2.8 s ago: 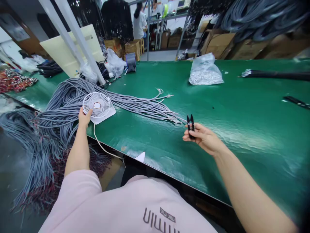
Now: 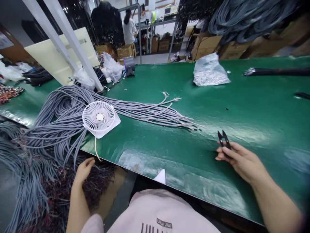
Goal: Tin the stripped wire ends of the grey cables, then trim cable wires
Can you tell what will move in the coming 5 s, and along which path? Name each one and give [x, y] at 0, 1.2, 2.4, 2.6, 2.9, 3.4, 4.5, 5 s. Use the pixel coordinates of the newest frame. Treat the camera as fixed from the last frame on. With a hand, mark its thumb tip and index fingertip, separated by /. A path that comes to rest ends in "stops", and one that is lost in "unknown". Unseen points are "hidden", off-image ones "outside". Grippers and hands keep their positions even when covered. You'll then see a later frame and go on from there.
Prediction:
small white desk fan: [100, 118] [100, 118] [100, 118] [100, 118] [100, 118] [102, 122] outside hidden
black thread snips: [224, 142] [223, 162] [225, 167] [227, 168] [222, 162] stops
left hand: [97, 158]/[96, 158] [167, 153]/[165, 150] [151, 123]/[147, 113] [150, 127]/[148, 116] [90, 114]/[77, 106] [97, 119]/[91, 110] unknown
right hand: [219, 148]/[219, 142] [235, 125]/[224, 117] [234, 173]/[225, 165] [231, 173]/[223, 165] [229, 170]/[222, 162] [188, 160]/[182, 151] unknown

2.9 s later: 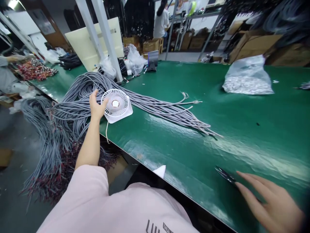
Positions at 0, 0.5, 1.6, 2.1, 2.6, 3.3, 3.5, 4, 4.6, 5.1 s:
left hand: [108, 99]/[98, 90] [113, 105]/[109, 96] unknown
right hand: [237, 183]/[231, 175] [192, 161]/[188, 151] unknown

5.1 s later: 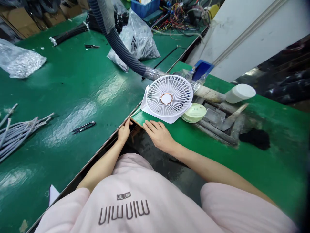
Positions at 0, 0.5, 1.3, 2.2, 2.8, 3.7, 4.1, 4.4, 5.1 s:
small white desk fan: [167, 99] [167, 99] [167, 99] [167, 99] [170, 99] [174, 102] stops
right hand: [150, 133]/[144, 124] [150, 132]/[144, 124] [151, 133]/[144, 125] [183, 109]/[198, 87] [178, 107]/[190, 84] [133, 115]/[134, 116] [133, 116]/[135, 117] [133, 115]/[135, 117] [113, 136]/[109, 135]

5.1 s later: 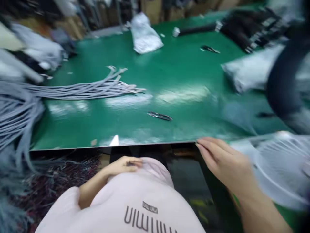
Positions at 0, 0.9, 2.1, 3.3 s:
bundle of grey cables: [44, 94] [28, 98] [43, 98] [38, 102]
left hand: [138, 168]/[143, 160] [40, 120]/[17, 110] [46, 117]/[33, 110] [108, 120]/[107, 115]
right hand: [198, 144]/[192, 140] [89, 100]/[85, 85] [101, 108]/[102, 98] [103, 105]/[104, 107]

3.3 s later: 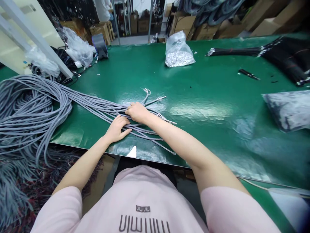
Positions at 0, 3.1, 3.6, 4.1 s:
bundle of grey cables: [75, 100] [110, 112] stops
clear plastic bag of small white parts: [288, 110] [300, 97] [227, 104] [230, 103]
right hand: [129, 114]/[129, 115] outside/[306, 85] [246, 108]/[236, 105] [236, 106]/[231, 108]

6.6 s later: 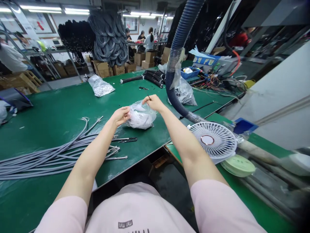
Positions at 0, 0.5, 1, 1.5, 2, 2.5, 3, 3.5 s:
thin black stick: [149, 98] [133, 104] [133, 112] [145, 105] [148, 105] [149, 101] [162, 109] [160, 112]
left hand: [130, 109]/[129, 109] [129, 108]/[128, 111] [128, 110]/[127, 113] [128, 111]/[127, 113] [130, 112]/[128, 113] [125, 108]/[124, 115] [127, 114]/[127, 116] [126, 114]/[127, 116]
right hand: [148, 102]/[142, 104] [137, 115]/[130, 117] [140, 119]/[131, 120] [145, 111]/[135, 112] [146, 111]/[149, 113] [146, 105]/[152, 109] [153, 115]/[156, 116] [155, 107]/[155, 115]

